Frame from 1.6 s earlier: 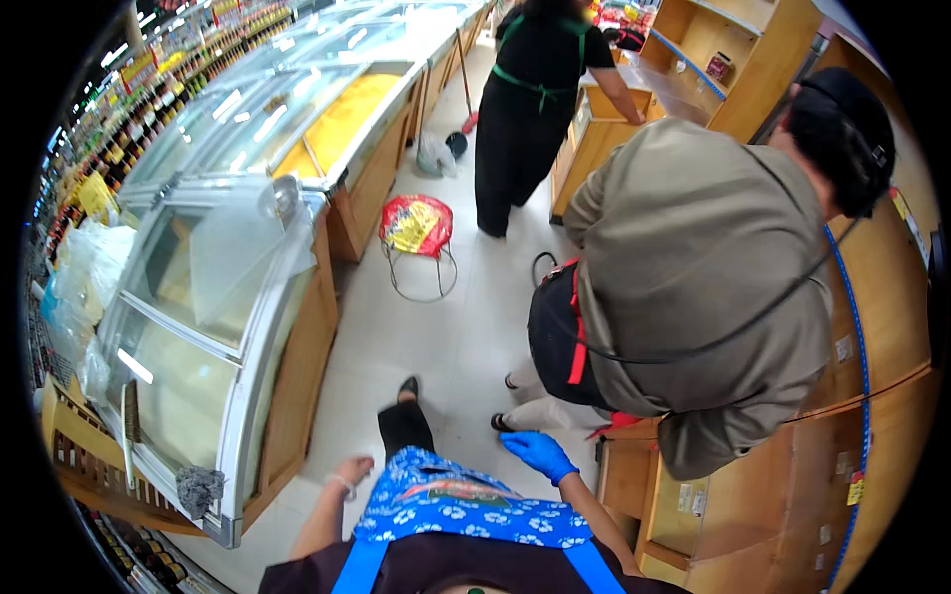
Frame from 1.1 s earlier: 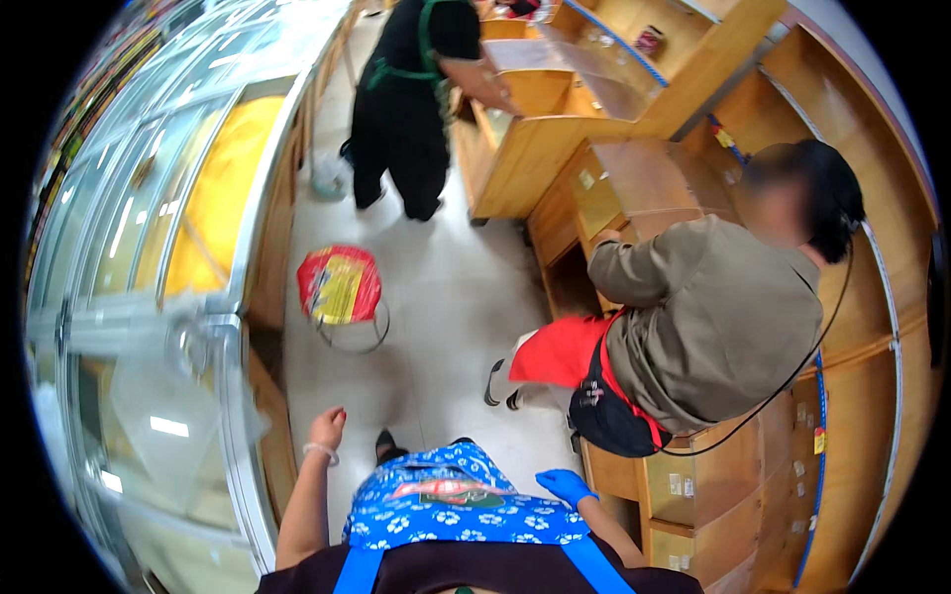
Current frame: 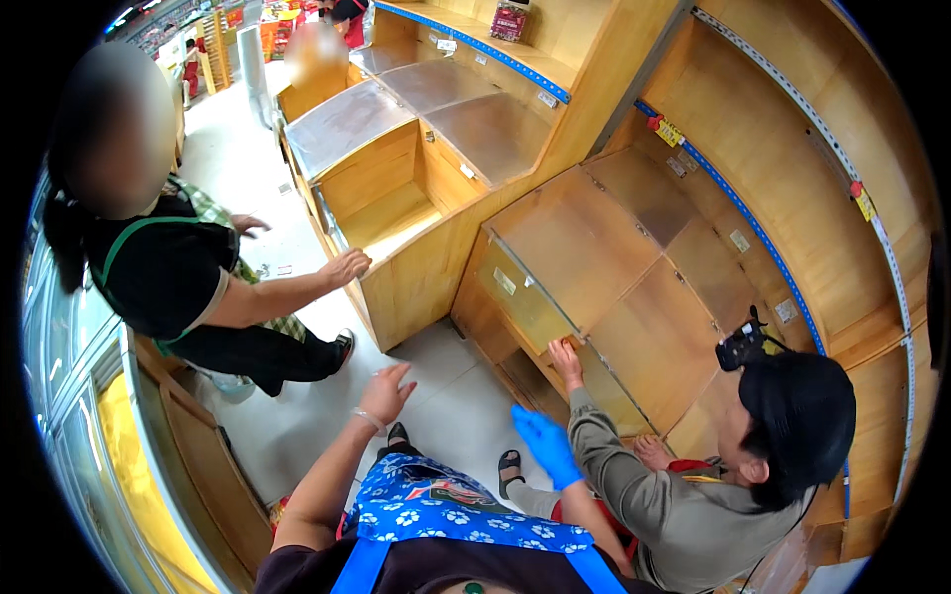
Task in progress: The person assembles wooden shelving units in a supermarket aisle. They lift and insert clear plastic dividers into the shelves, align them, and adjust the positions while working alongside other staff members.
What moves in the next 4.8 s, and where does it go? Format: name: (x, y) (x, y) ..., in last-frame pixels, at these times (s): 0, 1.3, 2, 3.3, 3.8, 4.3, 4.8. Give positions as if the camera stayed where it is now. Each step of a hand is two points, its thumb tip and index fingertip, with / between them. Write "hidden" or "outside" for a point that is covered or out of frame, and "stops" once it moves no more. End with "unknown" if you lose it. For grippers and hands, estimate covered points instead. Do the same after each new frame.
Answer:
wooden shelving unit with clear-lidded bins: (438, 111) (462, 94) (462, 106) (444, 96) (414, 85) (419, 72) (410, 100)
left hand: (412, 385)/(405, 367) (438, 237)/(417, 250) (434, 228)/(411, 245) (451, 240)/(431, 251) (349, 235)/(331, 236) (364, 263)/(343, 263) (353, 252)/(341, 255)
right hand: (521, 423)/(519, 409) (481, 194)/(489, 184) (526, 151)/(536, 142) (542, 150)/(553, 152) (457, 199)/(457, 195) (441, 212)/(454, 226) (413, 221)/(421, 232)

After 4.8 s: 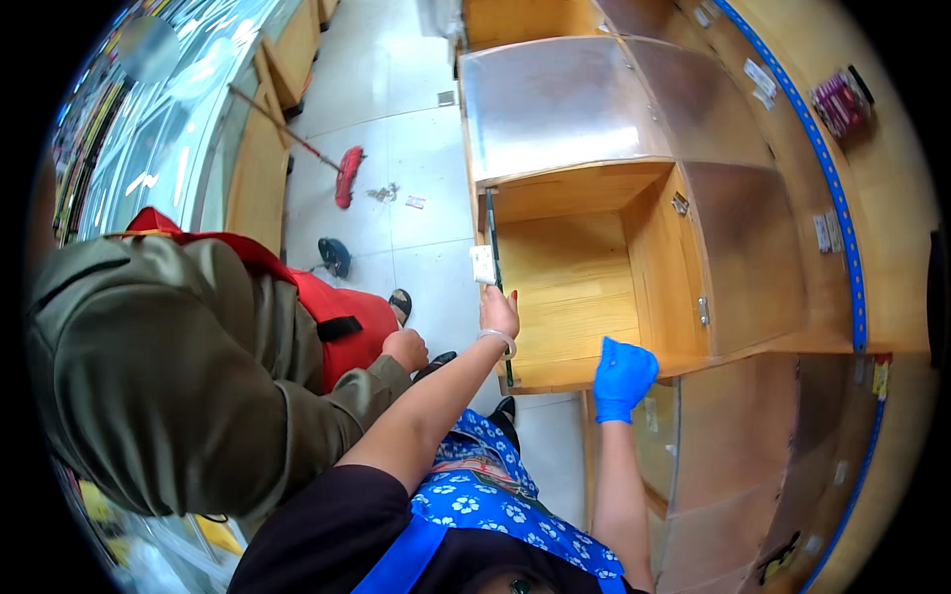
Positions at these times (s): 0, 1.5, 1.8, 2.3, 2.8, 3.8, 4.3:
wooden shelving unit with clear-lidded bins: (698, 156) (671, 102) (716, 133) (736, 148) (733, 146) (736, 186) (718, 114)
left hand: (511, 292)/(495, 287) (510, 292)/(497, 280) (477, 295)/(486, 275) (478, 310)/(484, 300) (477, 311)/(482, 299) (477, 316)/(492, 304) (487, 331)/(505, 321)
right hand: (611, 339)/(611, 354) (504, 341)/(507, 352) (505, 333)/(503, 347) (504, 333)/(507, 338) (509, 369)/(529, 378) (515, 393)/(530, 406) (536, 376)/(554, 392)

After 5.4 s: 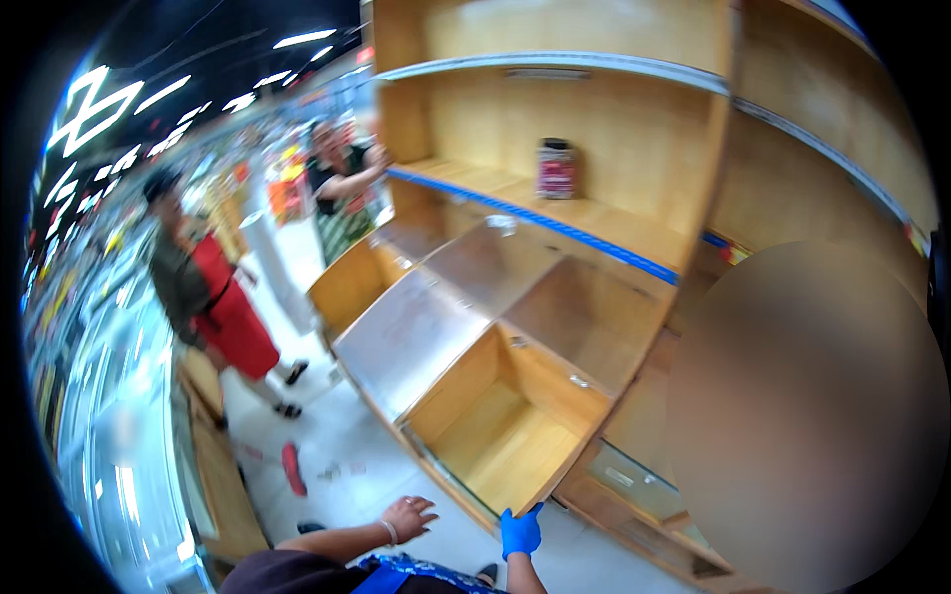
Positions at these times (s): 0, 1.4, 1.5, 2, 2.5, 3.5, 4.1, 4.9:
wooden shelving unit with clear-lidded bins: (498, 260) (459, 284) (459, 286) (469, 287) (476, 282) (482, 284) (497, 305) (501, 307)
left hand: (428, 533)/(436, 518) (400, 459)/(411, 441) (429, 470)/(441, 456) (445, 472)/(443, 465) (438, 466)/(435, 453) (542, 520)/(541, 489) (541, 499)/(548, 483) (535, 487)/(537, 486)
right hand: (509, 514)/(544, 507) (486, 504)/(506, 514) (482, 505)/(504, 513) (542, 501)/(574, 502) (557, 509)/(568, 510) (559, 467)/(577, 446) (559, 449)/(575, 453) (553, 480)/(567, 455)

